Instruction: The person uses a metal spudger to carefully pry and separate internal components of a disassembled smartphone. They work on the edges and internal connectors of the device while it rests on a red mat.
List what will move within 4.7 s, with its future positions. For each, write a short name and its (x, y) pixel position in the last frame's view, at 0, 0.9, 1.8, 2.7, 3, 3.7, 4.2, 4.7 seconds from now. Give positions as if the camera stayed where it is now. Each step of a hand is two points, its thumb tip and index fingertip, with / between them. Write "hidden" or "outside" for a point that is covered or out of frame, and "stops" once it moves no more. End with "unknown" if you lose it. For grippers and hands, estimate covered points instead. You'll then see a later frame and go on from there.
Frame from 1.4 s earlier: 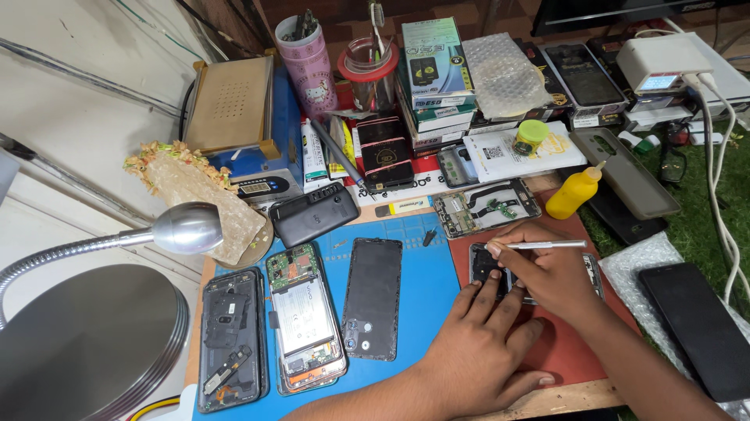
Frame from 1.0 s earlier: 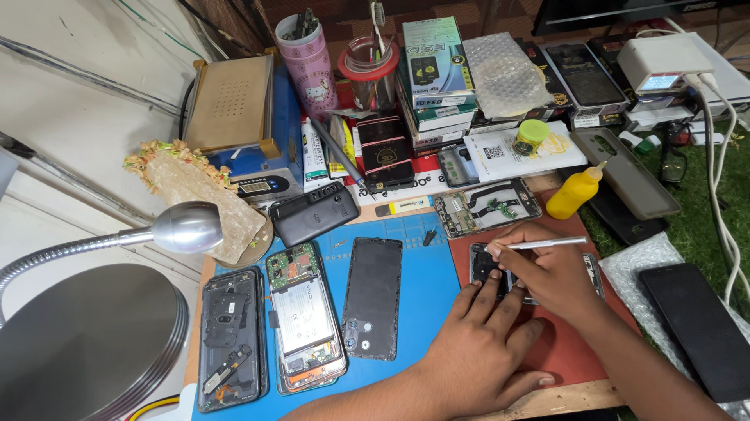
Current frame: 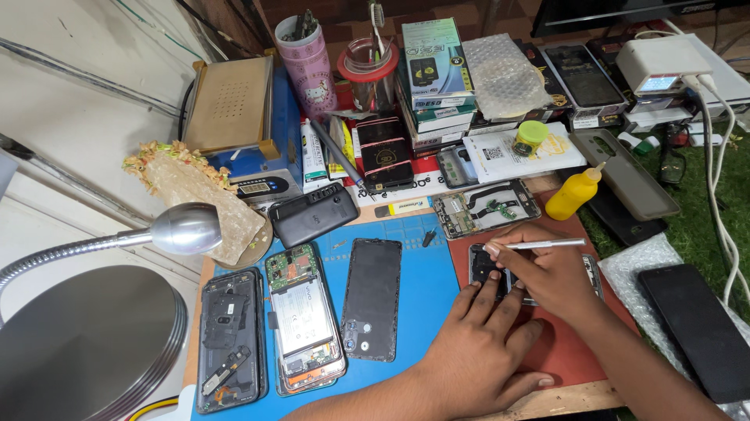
silver metal spudger: (534, 244) (535, 244) (563, 229) (549, 229) (537, 234) (516, 241) (516, 252) (526, 249)
left hand: (550, 385)/(534, 323) (549, 385)/(536, 323) (505, 300)/(481, 277) (531, 418)/(524, 406) (537, 406)/(524, 397) (520, 393)/(516, 384) (554, 376)/(519, 363) (553, 361)/(538, 326)
right hand: (497, 253)/(494, 248) (496, 253)/(494, 251) (524, 237)/(520, 238) (508, 236)/(505, 239) (497, 243)/(495, 245) (480, 246)/(475, 243) (484, 256)/(483, 253) (497, 257)/(496, 251)

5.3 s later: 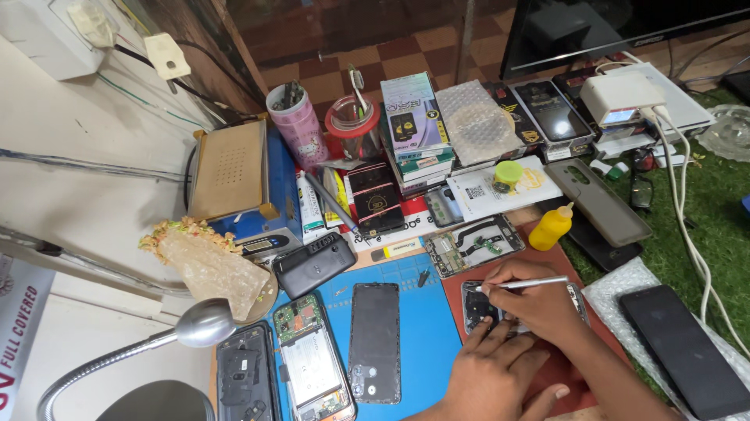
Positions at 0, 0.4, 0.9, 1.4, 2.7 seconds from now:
silver metal spudger: (523, 283) (527, 285) (542, 282) stops
left hand: (556, 395)/(534, 358) (566, 398)/(538, 363) (568, 399)/(538, 364) (569, 400)/(541, 367) (573, 403)/(544, 367)
right hand: (490, 292)/(492, 290) (493, 291)/(493, 288) (508, 286)/(511, 283) stops

